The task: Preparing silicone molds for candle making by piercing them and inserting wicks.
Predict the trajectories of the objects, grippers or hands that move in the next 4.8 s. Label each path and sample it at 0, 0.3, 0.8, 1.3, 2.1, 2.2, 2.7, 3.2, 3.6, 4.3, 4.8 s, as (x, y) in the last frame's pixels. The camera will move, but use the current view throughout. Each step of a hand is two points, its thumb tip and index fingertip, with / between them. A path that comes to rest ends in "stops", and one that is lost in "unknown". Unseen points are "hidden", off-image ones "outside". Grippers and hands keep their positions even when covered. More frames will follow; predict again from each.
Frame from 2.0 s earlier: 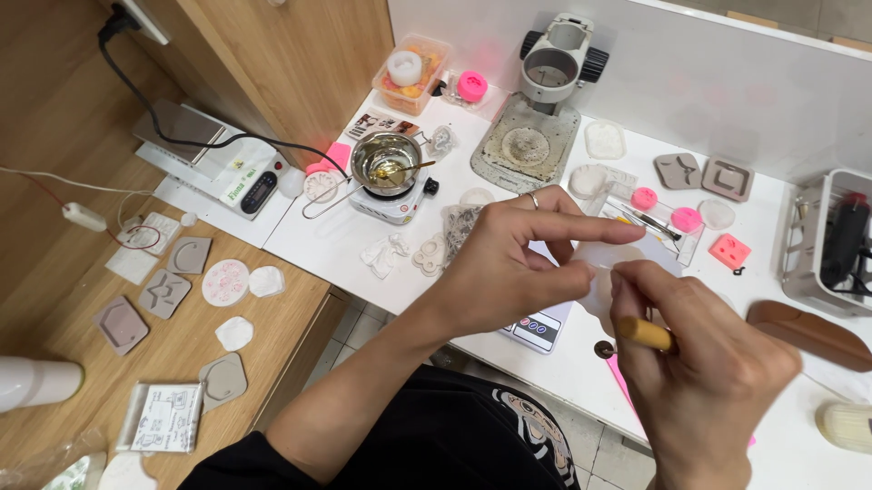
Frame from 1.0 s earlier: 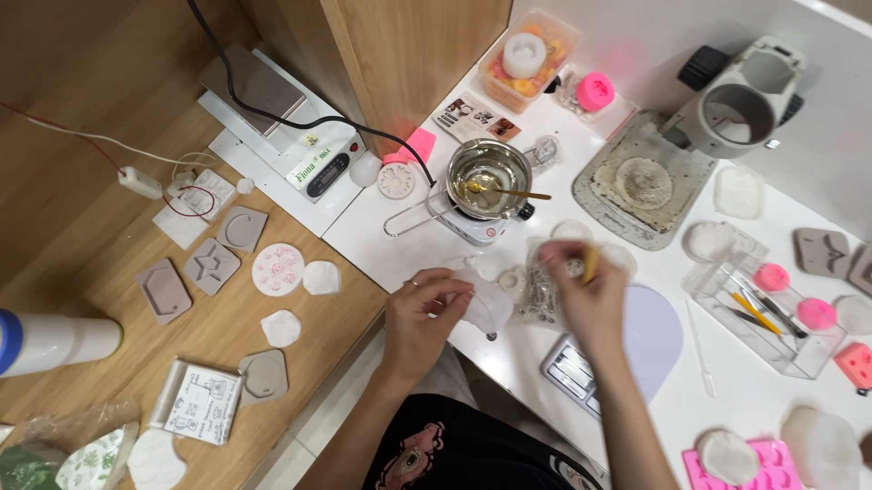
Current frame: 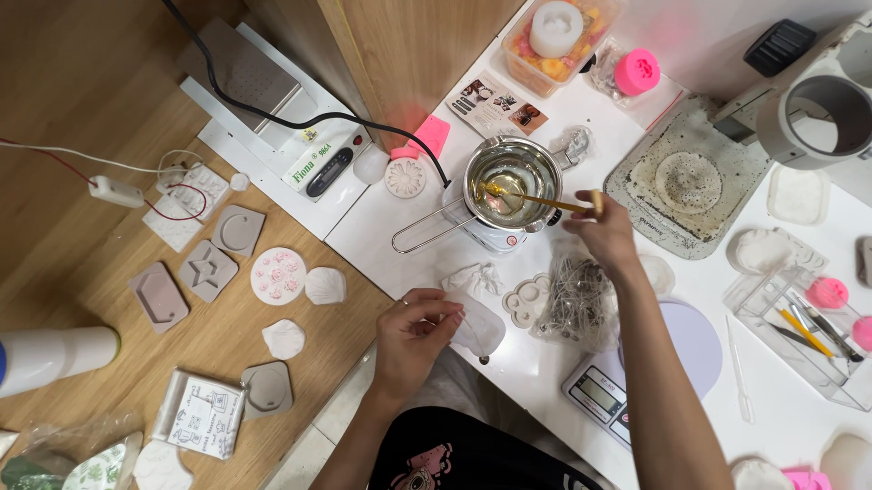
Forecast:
translucent white silicone mold: (476, 324) (468, 325) (466, 330) (465, 329) (433, 288) stops
wooden-handled awl: (598, 207) (611, 217) (594, 201) (605, 199) (589, 199) (575, 204) (590, 193) (577, 200) (591, 195) (594, 192) (582, 199)
gold stirring spoon: (531, 199) (522, 202) (524, 199) (538, 214) (535, 205) (529, 213) (535, 211) (531, 223) (535, 224) (535, 211) (527, 222)
candle wick with metal tab: (476, 343) (468, 343) (465, 345) (466, 346) (429, 302) (432, 300) (428, 291) stops
left hand: (460, 315)/(461, 306) (454, 317)/(453, 307) (453, 322)/(452, 313) (452, 321)/(450, 312) (428, 276)/(427, 267) (426, 275)/(429, 267) (421, 268)/(427, 264) stops
right hand: (561, 226)/(574, 197) (570, 207)/(575, 201) (566, 207)/(563, 203) (582, 210)/(577, 206) (567, 215)/(563, 213) (556, 223)/(550, 223) (573, 213)/(568, 211) (558, 224)/(555, 224) (573, 220)/(568, 218) (576, 214)/(571, 213) (568, 223)/(560, 221)

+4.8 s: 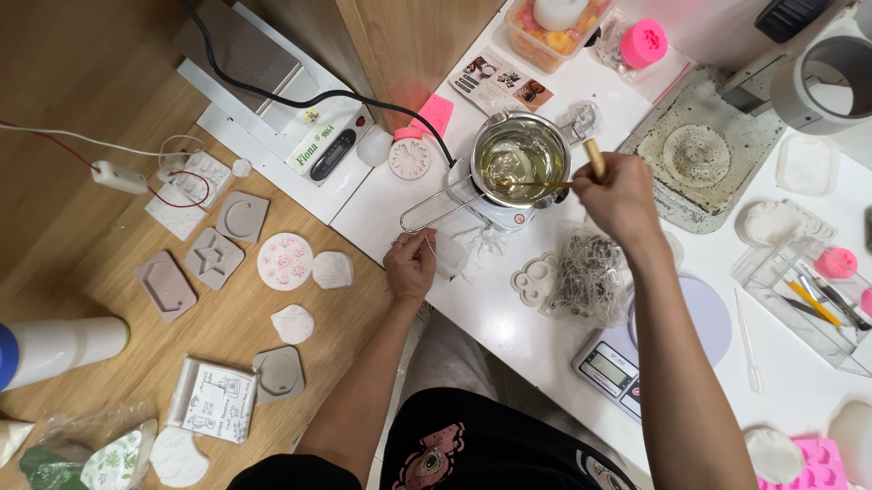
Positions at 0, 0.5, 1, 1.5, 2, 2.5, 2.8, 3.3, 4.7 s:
translucent white silicone mold: (447, 255) (447, 255) (446, 255) (442, 255) (443, 258) (460, 268) (621, 332) outside hidden
wooden-handled awl: (595, 161) (586, 160) (594, 167) (581, 183) (608, 177) (694, 319) (802, 415) outside hidden
gold stirring spoon: (540, 184) (540, 171) (540, 176) (544, 171) (546, 175) (810, 329) stops
candle wick with metal tab: (439, 259) (437, 259) (436, 257) (431, 257) (432, 259) (447, 274) (609, 357) outside hidden
left hand: (430, 237)/(437, 232) (429, 236)/(436, 233) (428, 237)/(434, 233) (423, 237)/(429, 233) (424, 239)/(430, 235) (439, 250)/(451, 241) (616, 309)/(631, 294) outside unknown
right hand: (581, 186)/(572, 184) (570, 184)/(563, 183) (577, 174)/(569, 179) (559, 191)/(557, 201) (579, 190)/(589, 179) (668, 317)/(665, 328) (741, 386)/(743, 381) outside unknown

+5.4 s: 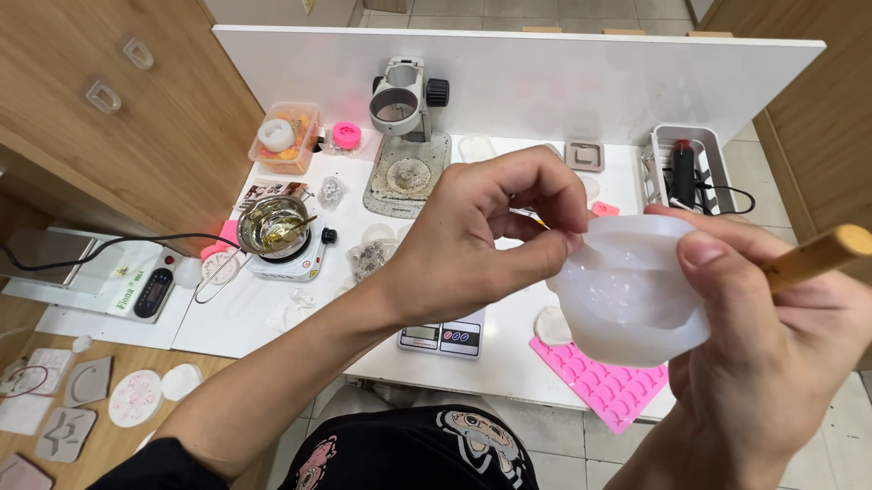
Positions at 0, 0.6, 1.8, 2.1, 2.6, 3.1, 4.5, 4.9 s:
translucent white silicone mold: (629, 289) (551, 277) (486, 264) (477, 259) (461, 263) (457, 257) stops
wooden-handled awl: (797, 267) (694, 260) (637, 287) (577, 285) (538, 312) (526, 301) (509, 296) (499, 289)
left hand: (569, 250)/(575, 234) (503, 253)/(513, 216) (461, 231)/(459, 213) (442, 228)/(425, 206) (432, 240)/(405, 229) (434, 242)/(408, 230) (443, 247)/(414, 249) (440, 244)/(419, 239)
right hand: (710, 248)/(693, 217) (605, 231)/(602, 208) (547, 284)/(588, 215) (508, 242)/(522, 258) (494, 247)/(508, 249) (494, 240)/(501, 234) (495, 249)/(485, 239) (485, 232)/(481, 237)

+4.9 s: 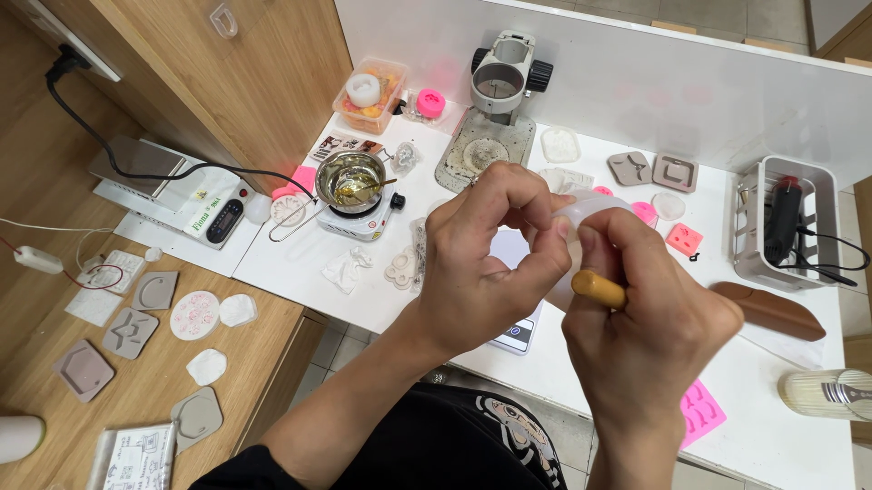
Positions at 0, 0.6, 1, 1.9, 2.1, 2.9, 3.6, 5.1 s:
translucent white silicone mold: (580, 242) (570, 241) (568, 243) (557, 250) (553, 254) (544, 273) (535, 238) (522, 231)
wooden-handled awl: (601, 290) (579, 290) (589, 301) (580, 290) (580, 308) (628, 230) (634, 240) (651, 289)
left hand: (559, 230)/(545, 220) (545, 224)/(525, 218) (546, 225)/(526, 220) (547, 247)/(544, 199) (543, 245)/(535, 209) (531, 240)/(528, 221) (544, 226)/(551, 203) (531, 228)/(536, 192)
right hand: (597, 227)/(593, 232) (563, 245)/(570, 234) (565, 247)/(569, 243) (572, 248)/(569, 233) (564, 271)/(555, 234) (544, 246)/(551, 223) (566, 220)/(563, 207) (599, 252)/(633, 258)

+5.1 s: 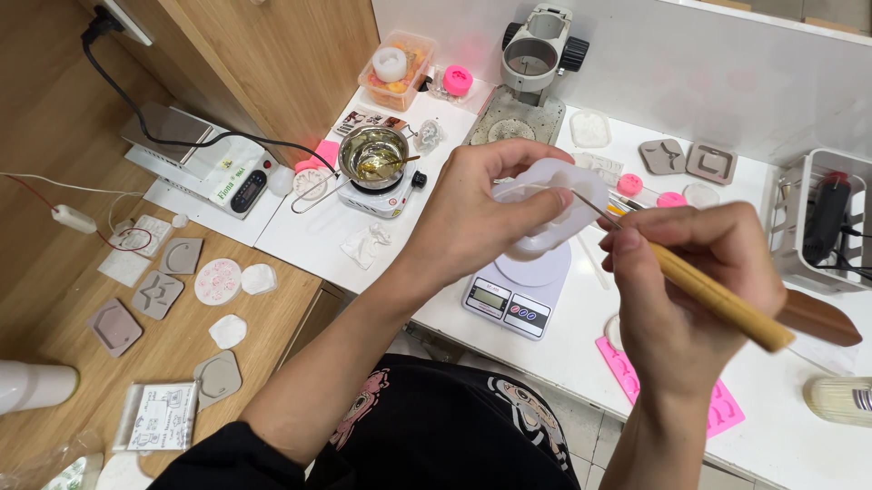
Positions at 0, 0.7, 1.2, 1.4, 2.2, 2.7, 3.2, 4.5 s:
translucent white silicone mold: (548, 207) (503, 187) (485, 197) (487, 197) (489, 208) (489, 208) (494, 215) (492, 218)
wooden-handled awl: (681, 272) (609, 183) (586, 202) (599, 218) (596, 239) (590, 242) (616, 239) (587, 253)
left hand: (558, 204)/(565, 168) (510, 175)/(511, 150) (487, 183)/(483, 164) (492, 180)/(487, 153) (495, 199)/(494, 161) (494, 201)/(492, 164) (500, 207)/(502, 174) (496, 211)/(498, 179)
right hand: (627, 232)/(664, 239) (554, 175)/(560, 173) (533, 190)/(538, 186) (543, 196)/(543, 194) (532, 214)/(534, 207) (525, 210)/(531, 203) (544, 220)/(553, 212) (527, 217)/(532, 216)

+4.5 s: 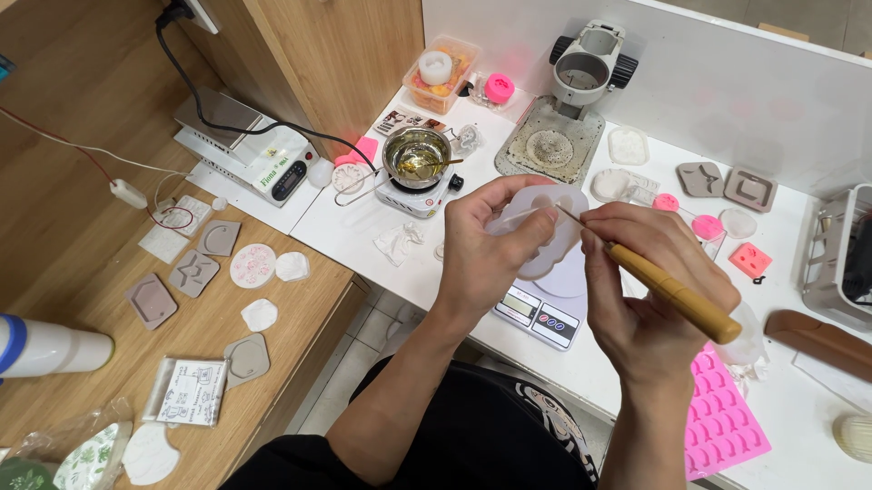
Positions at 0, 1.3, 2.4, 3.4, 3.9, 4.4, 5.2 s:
translucent white silicone mold: (542, 229) (545, 230) (561, 231) (589, 270) (432, 264) (436, 267) (500, 269)
wooden-handled awl: (647, 272) (671, 271) (668, 222) (682, 284) (707, 268) (490, 277) (548, 242)
candle wick with metal tab: (519, 216) (526, 216) hidden hidden hidden (616, 259) (616, 259)
clear plastic bag of wicks: (490, 232) (490, 232) (490, 232) (490, 232) (490, 232) (489, 215) (511, 231)
left hand: (549, 222)/(551, 190) (551, 222)/(555, 190) (561, 223)/(539, 198) (595, 247)/(594, 249) (440, 267)/(433, 242) (442, 276)/(438, 239) (520, 278)/(516, 254)
right hand: (584, 231)/(592, 230) (591, 239)/(606, 228) (604, 232)/(609, 211) (622, 236)/(620, 238) (679, 263)/(672, 259) (507, 275)/(492, 267) (535, 252)/(537, 245)

